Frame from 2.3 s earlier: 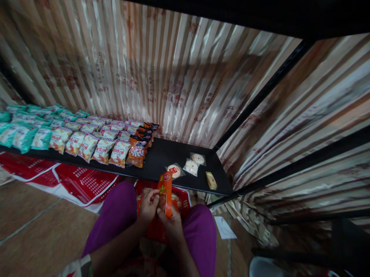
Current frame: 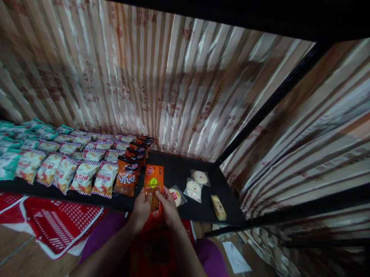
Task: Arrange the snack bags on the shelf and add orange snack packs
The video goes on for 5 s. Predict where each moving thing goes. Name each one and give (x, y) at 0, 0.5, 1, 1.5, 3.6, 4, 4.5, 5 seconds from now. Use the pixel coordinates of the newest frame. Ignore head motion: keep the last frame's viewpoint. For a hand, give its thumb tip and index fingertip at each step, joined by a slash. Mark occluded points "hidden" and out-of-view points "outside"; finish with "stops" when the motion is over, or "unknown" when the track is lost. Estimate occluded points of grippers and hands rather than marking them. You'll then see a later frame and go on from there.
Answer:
orange snack pack: (154, 192) (167, 190) (163, 186) (165, 170) (159, 156) stops
round rice cracker packet with red label: (175, 197) (187, 199) (188, 200) (184, 200) stops
left hand: (153, 191)/(153, 189) (167, 190)/(165, 188) unknown
right hand: (158, 193)/(158, 184) (170, 191)/(171, 186) (167, 189)/(170, 186) (171, 173)/(173, 171) (165, 162)/(166, 157) (164, 162)/(165, 156) (164, 161)/(165, 156) (163, 172)/(160, 166)

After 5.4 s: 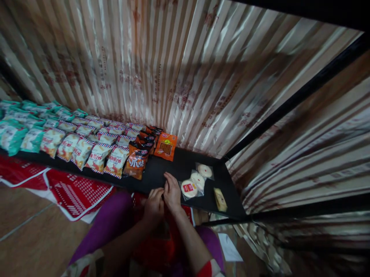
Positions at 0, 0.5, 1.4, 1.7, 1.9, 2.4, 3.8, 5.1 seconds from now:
orange snack pack: hidden (151, 222) (153, 225) (154, 227) (154, 228) (152, 235) (162, 237) (152, 234)
left hand: (160, 198)/(166, 191) (157, 240)/(161, 223) (148, 246)/(156, 236) (149, 242)/(157, 243) (150, 241)/(158, 240) (150, 233)/(156, 236) (146, 233)/(153, 226) (157, 235)/(158, 226)
right hand: (168, 183)/(163, 174) (163, 221)/(161, 212) (162, 228)/(163, 228) (160, 229)/(161, 229) (158, 228)/(159, 223) (159, 225)/(155, 229) (169, 234)/(164, 226) (151, 241)/(146, 227)

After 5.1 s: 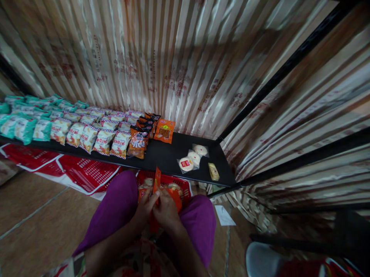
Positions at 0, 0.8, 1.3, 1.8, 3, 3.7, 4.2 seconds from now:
orange snack pack: (156, 194) (157, 190) (155, 194) (158, 203) (164, 197) (170, 155) (169, 145)
left hand: (160, 192)/(160, 189) (155, 189)/(157, 194) (155, 189)/(156, 194) (156, 197)/(158, 196) (160, 192)/(160, 187) (163, 155)/(163, 151) unknown

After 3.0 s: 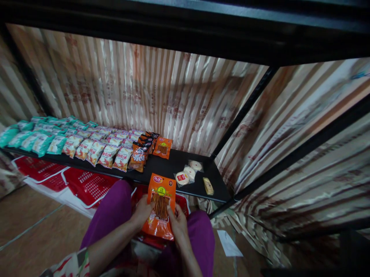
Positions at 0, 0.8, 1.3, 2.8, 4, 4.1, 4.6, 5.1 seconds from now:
orange snack pack: (160, 206) (166, 168) (166, 160) (163, 150) stops
left hand: (156, 202)/(157, 197) (160, 168)/(161, 164) unknown
right hand: (168, 206)/(166, 204) (173, 168)/(173, 169) (172, 160)/(172, 163) (169, 152)/(170, 153) (169, 152)/(171, 151) (169, 152)/(171, 151) (169, 152)/(170, 151) (173, 147)/(172, 149)

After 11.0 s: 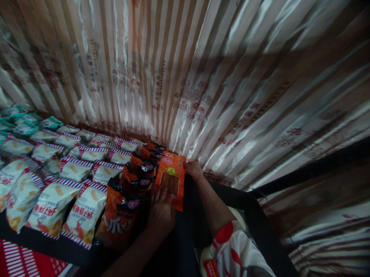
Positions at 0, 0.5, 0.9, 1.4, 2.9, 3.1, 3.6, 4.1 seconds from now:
left hand: (171, 203)/(172, 196) (170, 204)/(171, 194) (170, 205)/(171, 194) (170, 205)/(171, 194) (173, 211)/(177, 201) (176, 232)/(184, 222) outside outside
right hand: (185, 163)/(185, 168) (191, 166)/(190, 168) (187, 169)/(186, 177) (185, 170)/(186, 176) (191, 172)/(189, 178) (189, 187)/(186, 193) outside outside

